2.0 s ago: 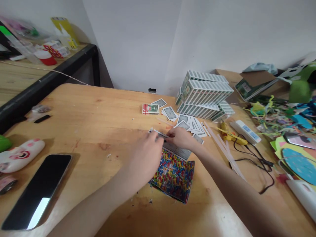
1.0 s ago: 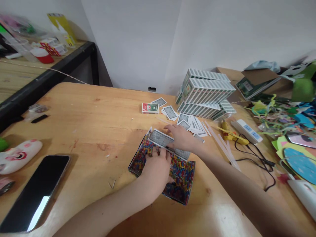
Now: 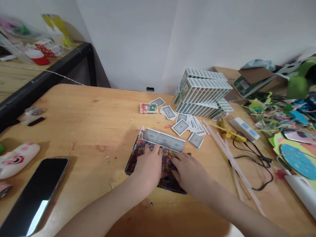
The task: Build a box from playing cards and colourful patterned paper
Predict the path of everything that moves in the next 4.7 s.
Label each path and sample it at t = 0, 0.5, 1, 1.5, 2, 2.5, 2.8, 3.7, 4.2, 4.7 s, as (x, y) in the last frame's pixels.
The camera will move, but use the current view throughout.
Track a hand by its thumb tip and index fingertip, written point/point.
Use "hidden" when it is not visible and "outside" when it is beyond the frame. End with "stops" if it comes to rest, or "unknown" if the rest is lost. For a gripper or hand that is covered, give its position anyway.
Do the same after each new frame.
left hand: (162, 173)/(162, 151) (156, 157)/(158, 151) (152, 160)/(158, 150) (153, 162)/(157, 150) (155, 167)/(155, 148) (154, 167)/(154, 146) (154, 166)/(154, 145) (151, 162)/(152, 145) (149, 159)/(153, 145) (151, 158)/(153, 145)
right hand: (174, 167)/(171, 163) (167, 168)/(161, 152) (166, 164)/(162, 151) (167, 165)/(163, 150) (165, 157)/(163, 150) (166, 159)/(163, 148) (167, 157)/(163, 147) (166, 159)/(164, 148) (166, 157)/(164, 146) (165, 153)/(164, 147)

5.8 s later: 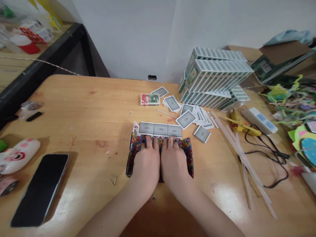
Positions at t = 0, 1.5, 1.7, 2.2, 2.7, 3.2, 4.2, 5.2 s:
playing-card box lined with colourful patterned paper: (160, 152) (161, 160) (165, 164) (146, 157) (148, 144) (149, 144) (151, 146) (148, 147)
left hand: (151, 151)/(154, 140) (135, 132)/(139, 130) (140, 134)/(142, 130) (151, 122)/(154, 123) (154, 150)/(159, 130) (155, 146)/(158, 126) (157, 150)/(157, 127) (149, 153)/(155, 135)
right hand: (168, 149)/(166, 140) (150, 128)/(149, 125) (155, 127)/(154, 125) (161, 143)/(157, 135) (162, 141)/(162, 133) (166, 140)/(161, 137) (169, 147)/(164, 143) (162, 155)/(162, 152)

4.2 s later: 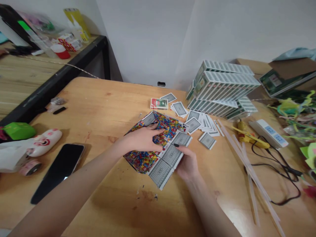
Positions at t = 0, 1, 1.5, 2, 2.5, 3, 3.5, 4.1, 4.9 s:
playing-card box lined with colourful patterned paper: (157, 145) (154, 147) (155, 147) (153, 145) (155, 150) (155, 154) (156, 154) (155, 153) (157, 156)
left hand: (163, 150)/(165, 129) (154, 153)/(162, 137) (155, 158)/(164, 139) (144, 123)/(140, 103) (144, 140)/(148, 132) (148, 140)/(149, 131) (147, 140)/(149, 131) (147, 141)/(147, 132) (149, 132)/(150, 122)
right hand: (175, 147)/(170, 143) (168, 156)/(168, 153) (172, 151)/(171, 145) (176, 149)/(175, 142) (177, 143)/(177, 137) (179, 146)/(178, 140) (179, 147)/(177, 142) (177, 144)/(175, 141) (179, 142)/(179, 138)

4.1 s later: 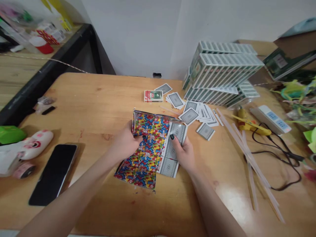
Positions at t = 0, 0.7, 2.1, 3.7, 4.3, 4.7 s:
playing-card box lined with colourful patterned paper: (150, 148) (152, 151) (153, 149) (153, 144) (153, 144) (151, 142)
left hand: (141, 136)/(142, 127) (143, 127)/(142, 116) unknown

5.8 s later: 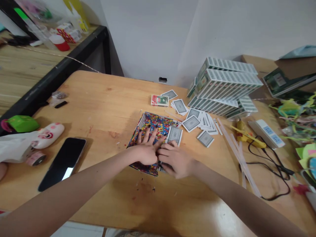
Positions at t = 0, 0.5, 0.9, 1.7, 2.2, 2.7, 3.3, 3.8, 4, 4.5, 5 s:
right hand: (163, 166)/(163, 165) (170, 152)/(164, 150) (168, 151)/(165, 150) (171, 140)/(168, 140) (167, 149)/(167, 134) (158, 176)/(163, 152) (163, 176)/(161, 165) (164, 172)/(165, 140) (164, 172)/(166, 139) (165, 173)/(169, 140) (164, 173)/(169, 140)

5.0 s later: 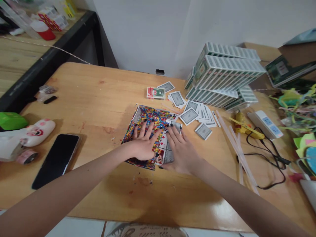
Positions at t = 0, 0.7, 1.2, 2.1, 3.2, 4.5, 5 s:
playing-card box lined with colourful patterned paper: (152, 137) (152, 137) (153, 137) (152, 142) (155, 151) (157, 152) (167, 155)
left hand: (154, 154)/(160, 130) (157, 154)/(159, 129) (155, 154)/(159, 129) (163, 115)/(168, 102) (159, 106)/(159, 113) (161, 109)/(161, 115) (158, 116)/(162, 117)
right hand: (161, 167)/(166, 134) (161, 159)/(163, 136) (162, 153)/(165, 136) (175, 126)/(173, 122) (183, 127)/(182, 123) (185, 128)/(180, 119) (182, 121)/(174, 119)

